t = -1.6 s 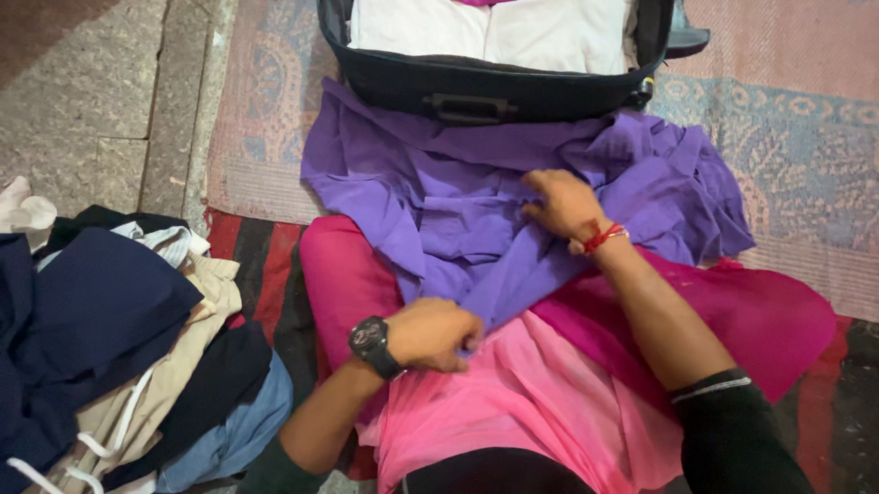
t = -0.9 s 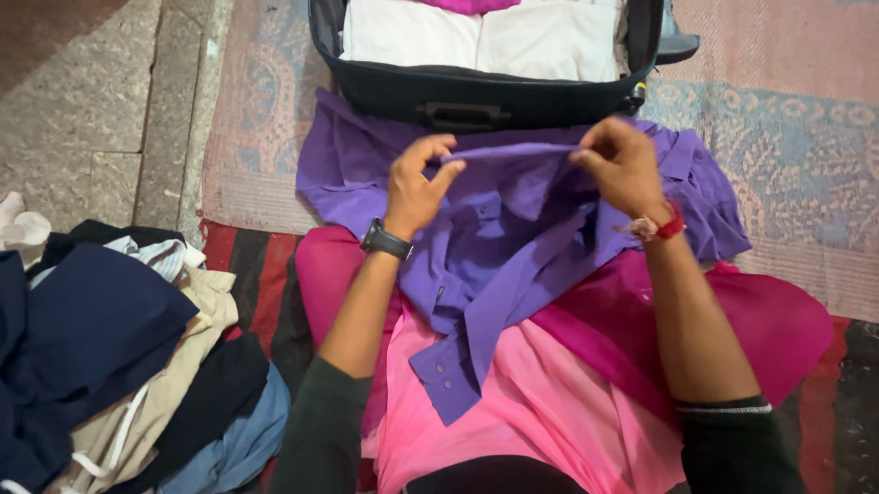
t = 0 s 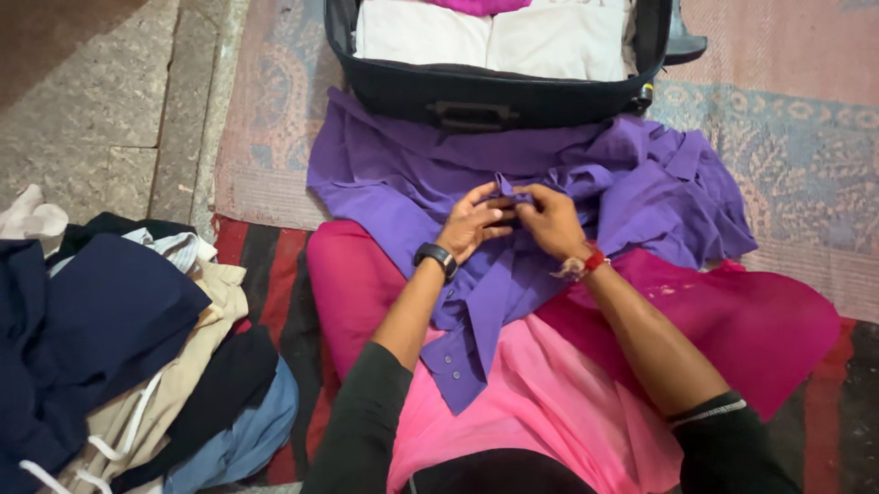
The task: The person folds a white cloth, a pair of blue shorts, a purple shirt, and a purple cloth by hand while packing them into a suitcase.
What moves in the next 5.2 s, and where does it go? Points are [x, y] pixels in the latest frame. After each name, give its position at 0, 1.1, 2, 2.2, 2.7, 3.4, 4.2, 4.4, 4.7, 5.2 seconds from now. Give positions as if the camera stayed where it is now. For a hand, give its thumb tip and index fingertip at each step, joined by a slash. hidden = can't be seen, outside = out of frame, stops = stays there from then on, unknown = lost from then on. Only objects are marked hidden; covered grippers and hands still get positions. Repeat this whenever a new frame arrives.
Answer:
purple button-up shirt: [519, 185] [516, 190] [515, 190] [511, 191] stops
left hand: [498, 212]/[499, 187] [493, 210]/[492, 204] [495, 214]/[495, 205] [496, 213]/[490, 202] [500, 210]/[494, 204] [497, 210]/[498, 198] [488, 200]/[489, 208] [494, 201]/[493, 207] [497, 204]/[497, 209] [505, 216]/[503, 214]
right hand: [516, 211]/[516, 187] [511, 213]/[512, 203] [507, 226]/[516, 219] [513, 214]/[515, 209] [511, 208]/[517, 204] [522, 208]/[513, 183] [509, 220]/[506, 218] [504, 212]/[508, 207] [512, 208]/[513, 168] [514, 204]/[518, 204]

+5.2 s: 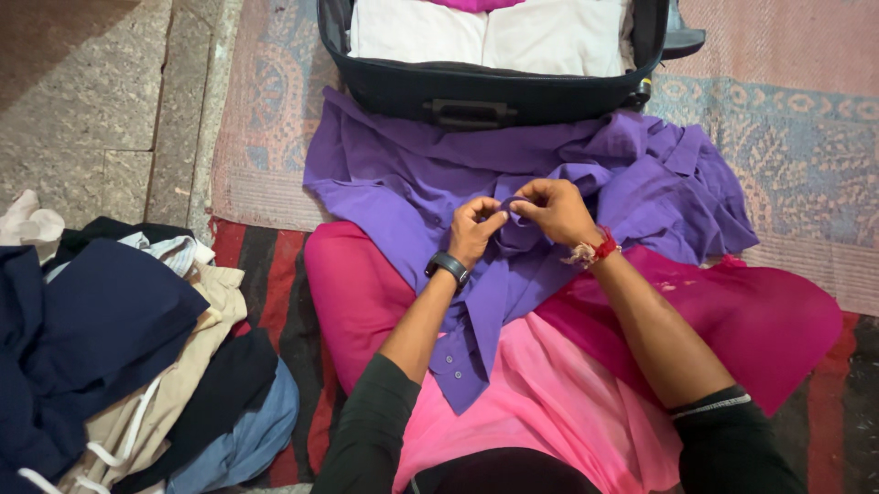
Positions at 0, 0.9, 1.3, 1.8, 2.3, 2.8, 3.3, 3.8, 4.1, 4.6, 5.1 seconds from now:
purple button-up shirt: [508, 192] [511, 193] [508, 190] [510, 193] [508, 190] [509, 191] [512, 191] [521, 202] [525, 207] [521, 210] [517, 216]
left hand: [506, 214]/[504, 211] [506, 212]/[506, 206] [506, 208]/[499, 197] [510, 212]/[503, 204] [509, 209]/[506, 205] [510, 211]/[507, 204] [508, 208]/[505, 198] [508, 210]/[503, 203] [523, 228]/[510, 197] [586, 311]/[582, 302] [521, 311]/[530, 296]
right hand: [516, 202]/[520, 202] [518, 202]/[519, 207] [518, 202]/[518, 199] [523, 207]/[523, 206] [521, 203]/[516, 203] [522, 204]/[521, 207] [523, 201]/[525, 192] [543, 181]/[538, 175] [532, 187]/[532, 180] [723, 106]/[734, 95] [553, 199]/[547, 174]

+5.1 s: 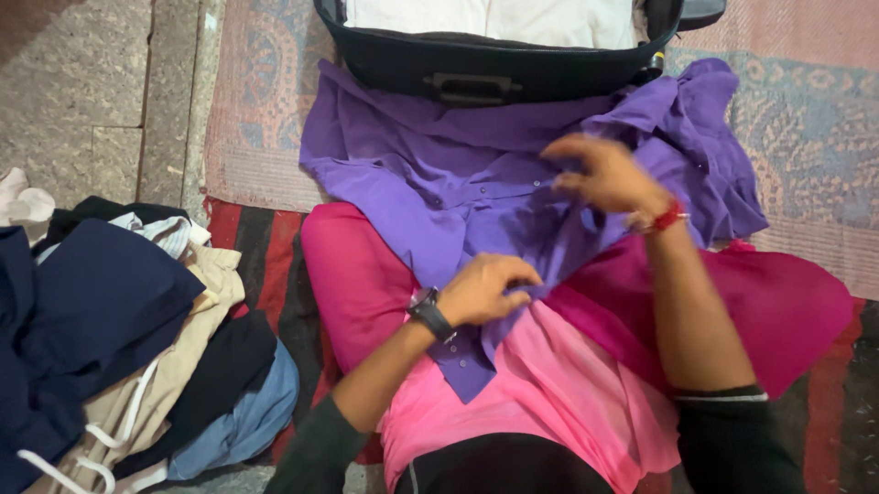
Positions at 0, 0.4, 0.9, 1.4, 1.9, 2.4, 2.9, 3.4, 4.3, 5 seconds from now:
purple button-up shirt: [522, 199] [519, 199] [521, 189] [512, 186] [510, 188] [497, 178] stops
left hand: [525, 298]/[534, 282] [492, 212]/[501, 202] [491, 204]/[493, 192] [491, 219]/[486, 182] [494, 201]/[489, 197] [481, 199]/[469, 199] [493, 198]/[479, 187] [488, 195]/[488, 196] [490, 192]/[491, 195] [488, 188]/[496, 195]
right hand: [560, 181]/[555, 156] [566, 248]/[544, 230] [613, 122]/[631, 108] [537, 210]/[535, 203] [515, 175]/[519, 164] [501, 195]/[502, 187] [503, 191]/[504, 185] [500, 194]/[502, 196] [504, 207]/[505, 202] [501, 203]/[501, 196]

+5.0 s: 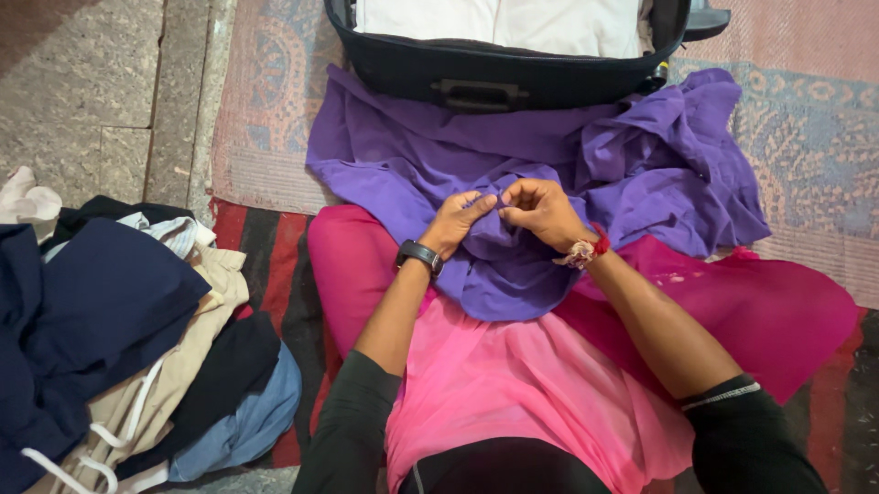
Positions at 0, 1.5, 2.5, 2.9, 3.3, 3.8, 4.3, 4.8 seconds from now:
purple button-up shirt: [500, 189] [532, 201] [549, 222] [549, 216] [534, 216] [536, 200] [543, 200] [538, 188]
left hand: [491, 197]/[498, 204] [493, 211]/[490, 206] [392, 202]/[386, 195] [376, 183]/[361, 170] [422, 204]/[421, 201] [424, 192]/[430, 166] [506, 232]/[507, 219] [534, 228]/[530, 189]
right hand: [503, 211]/[503, 204] [872, 131]/outside [668, 253]/[674, 242] [672, 235]/[679, 223] [671, 194]/[690, 165] [623, 209]/[636, 217] [638, 194]/[648, 185] [564, 214]/[558, 215]

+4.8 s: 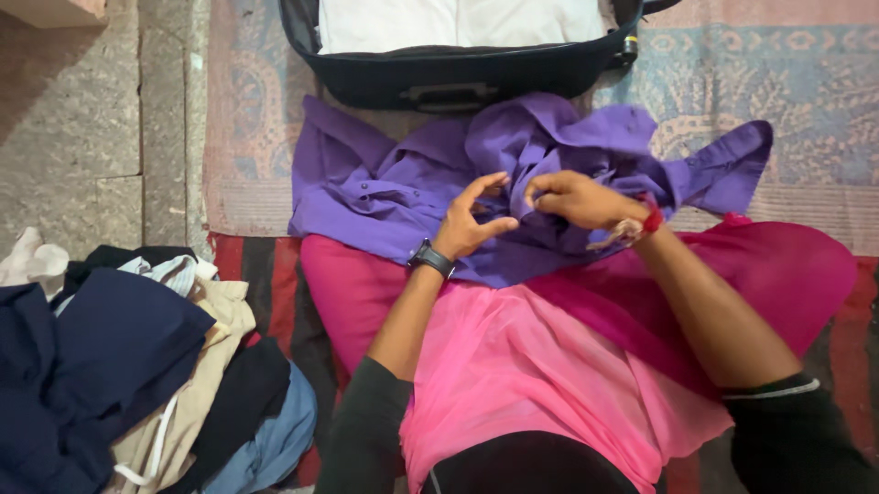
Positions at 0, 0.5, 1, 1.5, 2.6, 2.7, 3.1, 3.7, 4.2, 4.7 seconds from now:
left hand: [512, 219]/[503, 181] [497, 200]/[504, 198] [502, 207]/[501, 202] [494, 206]/[500, 195] [495, 204]/[496, 201] [495, 205]/[494, 201] [503, 210]/[499, 202] [498, 203]/[497, 198] stops
right hand: [540, 201]/[535, 203] [511, 218]/[522, 206] [517, 201]/[515, 188] [513, 199]/[514, 186] [511, 195]/[517, 188] [512, 195]/[516, 191] stops

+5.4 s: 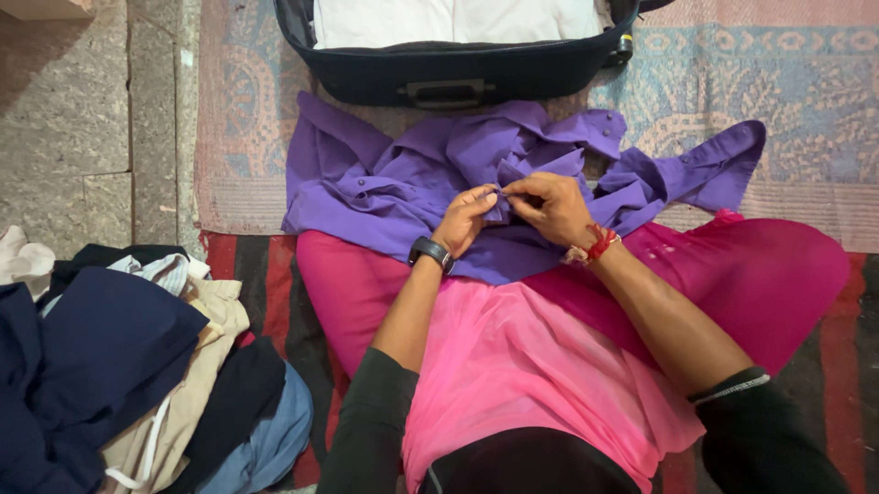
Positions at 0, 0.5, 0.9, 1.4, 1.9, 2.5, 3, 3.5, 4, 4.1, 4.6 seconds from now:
left hand: [493, 195]/[503, 193] [505, 200]/[491, 186] [499, 204]/[496, 197] [501, 205]/[501, 199] [504, 202]/[499, 203] [501, 205]/[498, 201] [496, 196]/[496, 194] [520, 209]/[506, 190] [495, 187]/[495, 178] stops
right hand: [513, 200]/[509, 189] [517, 191]/[519, 189] [512, 204]/[514, 192] [515, 202]/[515, 190] [514, 199]/[521, 191] [517, 207]/[509, 192] [536, 181]/[536, 171] [629, 142]/[634, 113] [561, 155]/[566, 140] [554, 163]/[562, 158] [515, 197]/[521, 194]

